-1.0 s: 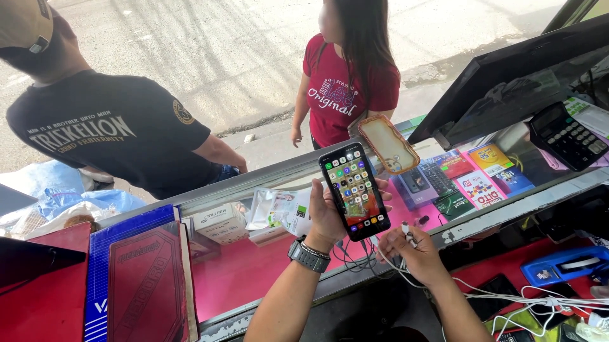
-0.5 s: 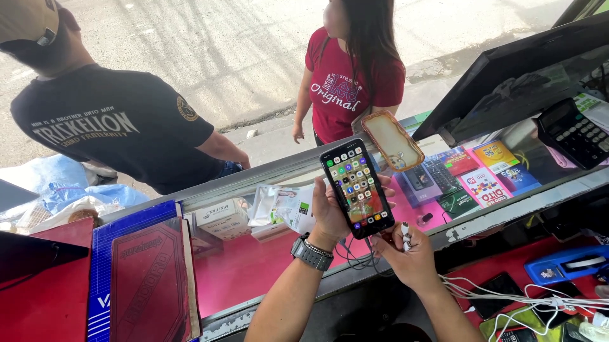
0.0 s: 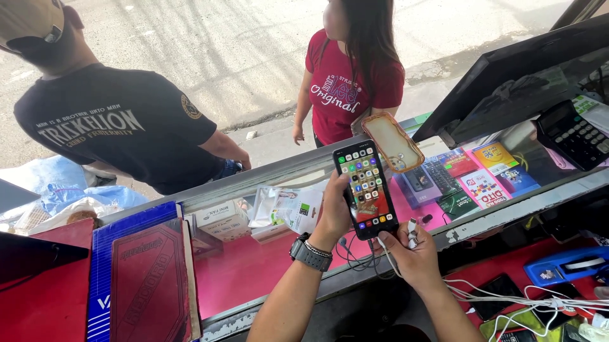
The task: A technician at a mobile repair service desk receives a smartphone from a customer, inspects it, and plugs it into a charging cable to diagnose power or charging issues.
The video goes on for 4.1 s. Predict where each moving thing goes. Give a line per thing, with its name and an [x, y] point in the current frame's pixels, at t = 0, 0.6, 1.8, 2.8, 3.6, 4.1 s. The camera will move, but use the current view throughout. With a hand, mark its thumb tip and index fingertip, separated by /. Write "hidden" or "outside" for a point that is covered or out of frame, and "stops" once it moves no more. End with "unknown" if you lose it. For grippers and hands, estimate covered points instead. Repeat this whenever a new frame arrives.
black smartphone: [365, 190] [377, 189] [364, 196] [370, 200] [367, 198] [378, 194]
white charging cables: [398, 262] [404, 264] [398, 265] [399, 264] [406, 270] [416, 267]
left hand: [351, 178]/[365, 165] [356, 175]/[370, 171] [330, 167]/[383, 169] [341, 170]/[393, 182] [337, 168]/[385, 173] [369, 199]/[377, 172]
right hand: [383, 234]/[403, 245] [398, 237]/[417, 250] [389, 240]/[410, 252] [383, 237]/[399, 253] [402, 235]/[416, 253] [409, 237]/[428, 249]

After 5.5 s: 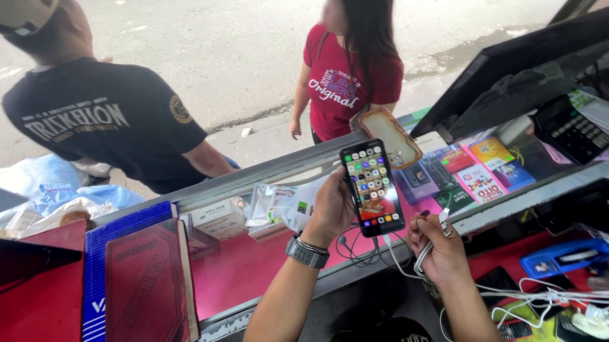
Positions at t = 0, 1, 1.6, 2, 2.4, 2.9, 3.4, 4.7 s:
black smartphone: [372, 188] [372, 189] [377, 193] [374, 191] [360, 191] [340, 187] [323, 183] [366, 182]
white charging cables: [420, 264] [458, 282] [481, 293] [482, 289] [459, 286] [459, 286] [459, 286] [405, 248]
left hand: [344, 167]/[369, 163] [342, 170]/[362, 163] [348, 173]/[370, 167] [345, 172]/[366, 167] [331, 174]/[351, 167] unknown
right hand: [417, 223]/[425, 228] [477, 259]/[497, 269] [516, 285]/[537, 295] [544, 298]/[565, 272] [556, 341]/[558, 327] outside outside [415, 200]/[373, 203]

